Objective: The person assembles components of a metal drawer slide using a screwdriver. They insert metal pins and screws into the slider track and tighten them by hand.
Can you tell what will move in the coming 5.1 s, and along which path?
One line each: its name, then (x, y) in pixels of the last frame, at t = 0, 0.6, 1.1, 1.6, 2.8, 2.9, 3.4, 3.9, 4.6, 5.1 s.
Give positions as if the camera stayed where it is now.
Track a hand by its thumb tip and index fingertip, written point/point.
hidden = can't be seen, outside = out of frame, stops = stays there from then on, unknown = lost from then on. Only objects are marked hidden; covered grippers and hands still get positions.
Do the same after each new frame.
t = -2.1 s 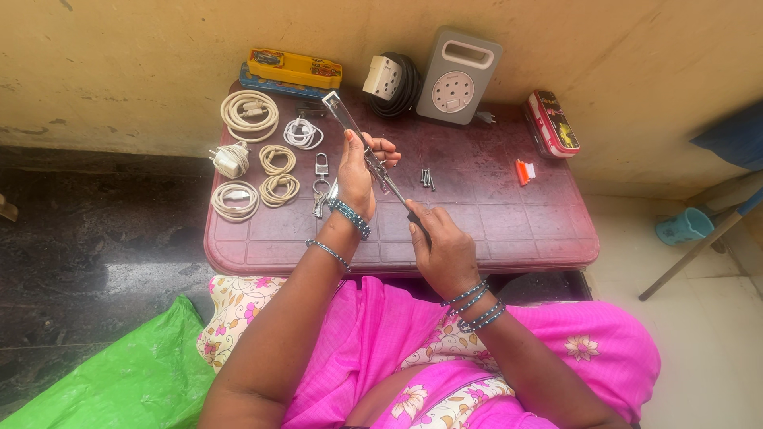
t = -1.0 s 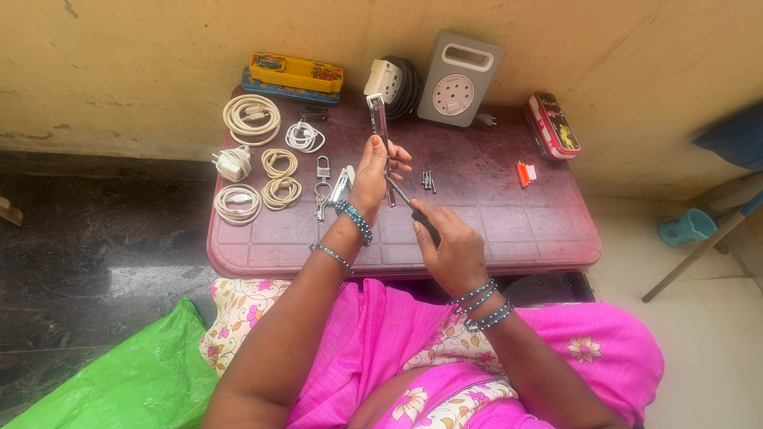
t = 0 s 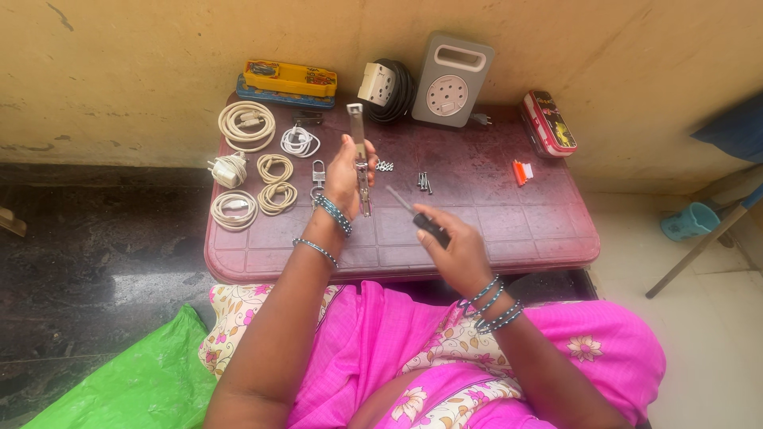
small silver metal stapler: (361, 161) (418, 168) (367, 136) (382, 169) (427, 188) (427, 188) (419, 190) (419, 187) (412, 179) (411, 179)
black-handled screwdriver: (418, 218) (448, 183) (402, 240) (459, 180) (438, 183) (436, 182) (430, 182) (427, 181) stops
left hand: (345, 136)/(369, 150) (400, 158)/(427, 179) (366, 143)/(378, 152) (351, 144)/(383, 159) (423, 185)/(416, 169) (417, 182)/(414, 173) (406, 181)/(405, 173) (416, 185)/(410, 171) (410, 186)/(406, 174) (406, 179)/(401, 167)
right hand: (418, 233)/(417, 205) (447, 199)/(447, 168) (408, 254)/(397, 229) (441, 196)/(449, 203) (428, 194)/(428, 188) (428, 193)/(427, 189) (426, 186)/(418, 195) (413, 205)/(418, 191) stops

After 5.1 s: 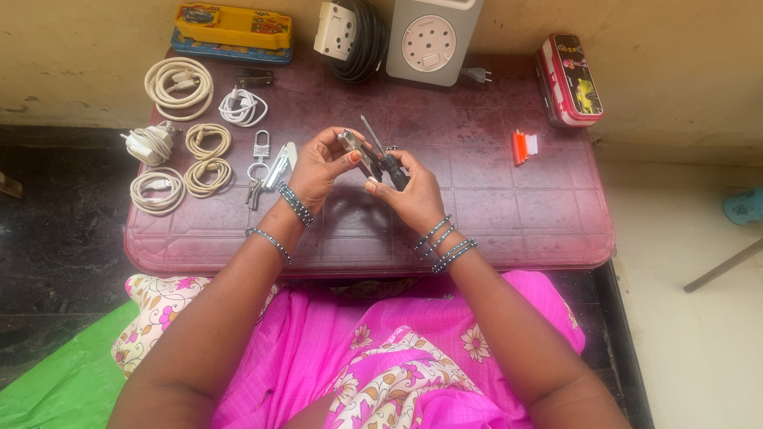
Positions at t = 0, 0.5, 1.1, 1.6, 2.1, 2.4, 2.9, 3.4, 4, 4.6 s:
small silver metal stapler: (360, 156) (365, 156) (343, 173) (294, 157) (273, 146) (283, 151) stops
cream-topped metal stapler: (281, 166) (281, 166) (297, 161) (188, 71) (189, 65) (219, 76) (312, 115) (357, 183) (393, 180) (318, 124)
black-handled screwdriver: (386, 157) (390, 152) (369, 171) (322, 150) (295, 148) (370, 121) (386, 169) (369, 186) (439, 138) (413, 130)
left hand: (362, 154)/(359, 138) (280, 142)/(279, 136) (283, 163)/(291, 127) (177, 66)/(176, 45) (181, 54)/(181, 37) (212, 65)/(208, 42) (319, 111)/(315, 76) (367, 182)/(374, 155) (379, 172)/(402, 178) (306, 111)/(338, 124)
right hand: (364, 188)/(381, 161) (373, 176)/(383, 173) (355, 194)/(368, 189) (314, 170)/(335, 161) (278, 155)/(314, 146) (361, 132)/(371, 133) (367, 172)/(384, 173) (357, 185)/(355, 164) (418, 132)/(410, 148) (408, 152)/(416, 118)

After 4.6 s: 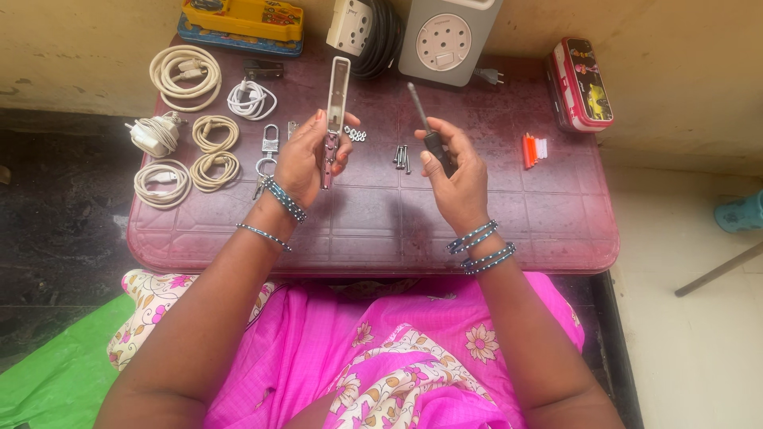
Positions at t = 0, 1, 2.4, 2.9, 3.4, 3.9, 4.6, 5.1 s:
cream-topped metal stapler: (334, 124) (368, 139) (352, 143) (347, 145) (345, 138) (319, 118) (350, 146) (337, 145)
black-handled screwdriver: (429, 133) (396, 177) (379, 182) (378, 182) (375, 178) (372, 179) (372, 190) (376, 187)
left hand: (321, 110)/(353, 124) (355, 134)/(368, 151) (346, 129)/(361, 137) (341, 127)/(360, 139) (332, 118)/(354, 129) (306, 94)/(327, 110) (350, 129)/(363, 144) (333, 112)/(364, 97)
right hand: (424, 156)/(432, 121) (394, 193)/(389, 172) (385, 198)/(375, 172) (372, 189)/(375, 173) (385, 178)/(368, 167) (372, 194)/(371, 167) (373, 202)/(367, 176) (393, 186)/(371, 178)

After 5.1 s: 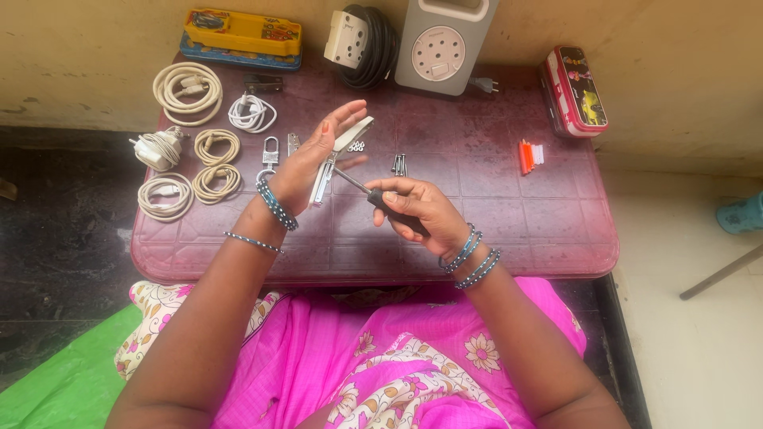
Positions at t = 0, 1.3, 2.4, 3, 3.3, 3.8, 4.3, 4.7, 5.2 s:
black-handled screwdriver: (373, 195) (378, 187) (371, 184) (374, 186) (365, 186) (361, 186) (360, 188) (364, 183) (373, 184)
left hand: (329, 123)/(360, 107) (343, 137)/(365, 146) (312, 115)/(336, 131) (335, 129)/(352, 146) (314, 122)/(339, 134) (319, 122)/(342, 133) (306, 122)/(334, 136) (315, 121)/(340, 136) (342, 139)/(343, 139)
right hand: (390, 195)/(369, 187) (391, 187)/(373, 179) (369, 198)/(370, 175) (372, 199)/(372, 177) (363, 198)/(364, 172) (357, 198)/(356, 172) (357, 199)/(359, 171) (364, 194)/(357, 174) (371, 202)/(373, 168)

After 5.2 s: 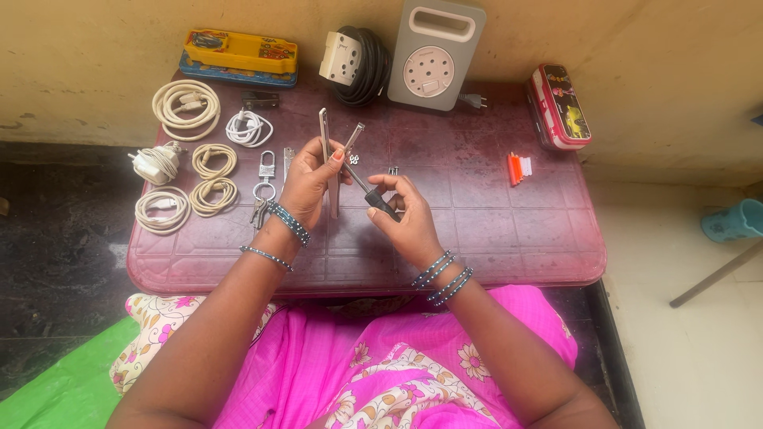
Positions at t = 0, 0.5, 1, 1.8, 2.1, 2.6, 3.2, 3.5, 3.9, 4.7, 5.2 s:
cream-topped metal stapler: (334, 163) (334, 164) (329, 164) (331, 166) (333, 169) (341, 178) (352, 167) (355, 176) (356, 178) (353, 177) (353, 169)
black-handled screwdriver: (371, 195) (367, 202) (364, 197) (368, 193) (368, 192) (369, 189) (377, 181) (377, 182) (378, 186) (375, 186) (372, 182)
left hand: (340, 152)/(341, 152) (343, 153)/(343, 155) (341, 152)/(336, 148) (340, 151)/(340, 151) (344, 154)/(342, 155) (357, 168)/(346, 171) (360, 163)/(363, 166) (368, 175)/(367, 172) (369, 181)/(368, 178) (364, 176)/(363, 175) (359, 168)/(361, 169)
right hand: (369, 212)/(371, 180) (376, 200)/(367, 194) (376, 198)/(368, 191) (382, 193)/(372, 189) (379, 195)/(374, 186) (374, 201)/(372, 186) (373, 199)/(381, 174) (376, 197)/(379, 176) (388, 189)/(376, 192) (371, 199)/(370, 201) (398, 190)/(362, 201)

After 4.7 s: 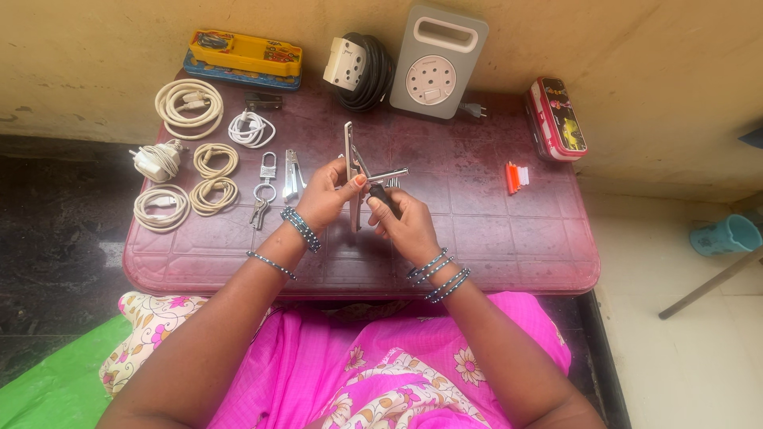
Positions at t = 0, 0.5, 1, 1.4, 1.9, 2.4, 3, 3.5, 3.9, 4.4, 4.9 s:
left hand: (365, 178)/(364, 177) (361, 170)/(362, 171) (367, 174)/(366, 176) (365, 172)/(364, 171) (365, 173)/(364, 175) (366, 173)/(366, 174) (377, 187)/(374, 183) (372, 184)/(368, 179) (368, 193)/(363, 190) stops
right hand: (372, 201)/(370, 203) (400, 192)/(365, 202) (374, 210)/(386, 204) (378, 210)/(378, 204) (376, 203)/(371, 208) (368, 216)/(381, 208) (374, 212)/(379, 200) (380, 204)/(374, 199) (366, 216)/(375, 197) (369, 210)/(376, 198) (383, 195)/(367, 204)

